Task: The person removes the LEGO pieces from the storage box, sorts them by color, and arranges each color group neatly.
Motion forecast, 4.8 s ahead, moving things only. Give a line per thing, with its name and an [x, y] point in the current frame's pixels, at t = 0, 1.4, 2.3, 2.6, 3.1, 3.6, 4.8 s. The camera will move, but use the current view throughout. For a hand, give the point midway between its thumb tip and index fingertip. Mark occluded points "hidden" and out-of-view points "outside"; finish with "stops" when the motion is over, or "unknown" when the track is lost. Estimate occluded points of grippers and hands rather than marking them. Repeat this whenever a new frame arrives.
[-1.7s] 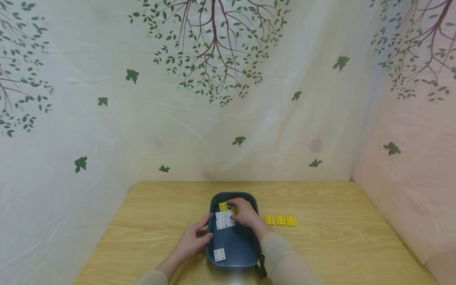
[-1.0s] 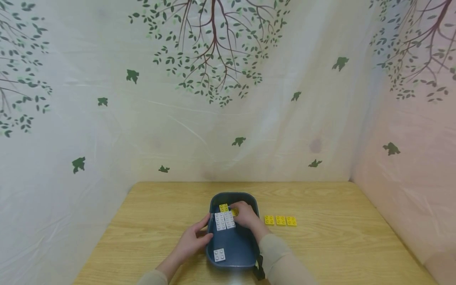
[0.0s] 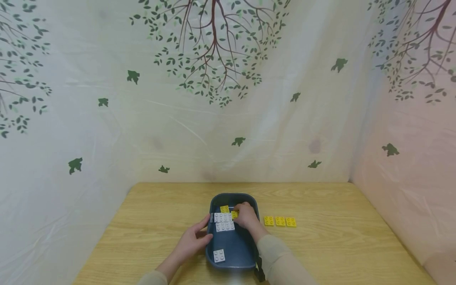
yellow square LEGO brick: [234, 215] [235, 211] [233, 205] [241, 203] [262, 207] [290, 211] [303, 220]
right hand: [235, 215] [235, 212] [231, 203] [238, 201] [261, 205] [287, 209] [299, 221]

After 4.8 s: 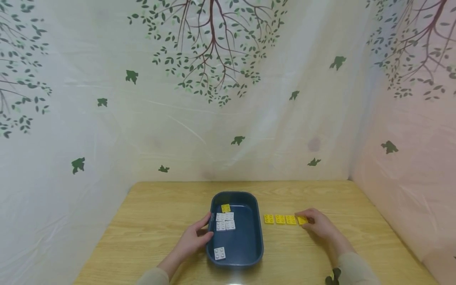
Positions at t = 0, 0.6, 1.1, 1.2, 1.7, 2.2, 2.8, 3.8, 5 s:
right hand: [299, 220] [297, 220] [297, 212] [295, 208] [265, 202] [236, 200] [228, 204] [225, 211] [224, 215]

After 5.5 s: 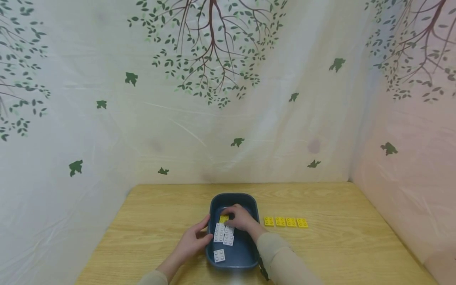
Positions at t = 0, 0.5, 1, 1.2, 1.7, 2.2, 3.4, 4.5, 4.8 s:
yellow square LEGO brick: [224, 219] [225, 219] [225, 218] [225, 215] [223, 203] [228, 205] [284, 213] [313, 220] [314, 221]
right hand: [223, 219] [226, 219] [226, 218] [227, 216] [225, 204] [230, 205] [286, 214] [316, 220] [316, 221]

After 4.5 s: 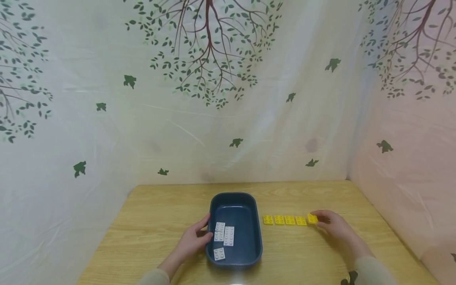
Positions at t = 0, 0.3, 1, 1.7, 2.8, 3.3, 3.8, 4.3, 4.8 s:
right hand: [315, 219] [315, 219] [313, 221] [306, 212] [234, 225] [221, 241] [219, 249] [218, 250] [219, 253]

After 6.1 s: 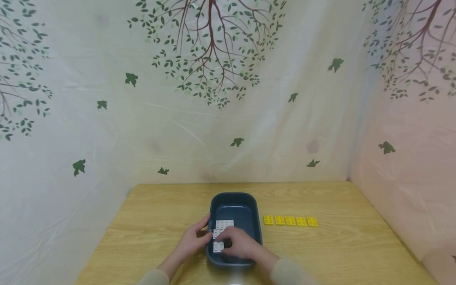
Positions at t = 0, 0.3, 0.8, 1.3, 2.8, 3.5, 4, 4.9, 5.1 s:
white square LEGO brick: [219, 247] [221, 237] [244, 225] [268, 222] [272, 236] stops
right hand: [218, 247] [221, 237] [245, 225] [268, 222] [272, 236] [272, 229] [253, 222] [226, 231] [226, 233]

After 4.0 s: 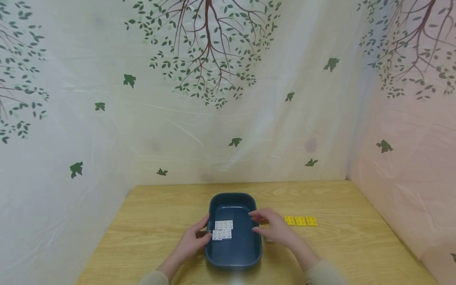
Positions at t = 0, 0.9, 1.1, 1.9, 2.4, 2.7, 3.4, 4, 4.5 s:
white square LEGO brick: [227, 234] [227, 234] [227, 234] [227, 234] [227, 235] [227, 236] [225, 229] [238, 224] [258, 223]
right hand: [251, 222] [224, 231] [224, 233] [226, 235] [227, 237] [228, 237] [225, 230] [238, 225] [259, 223]

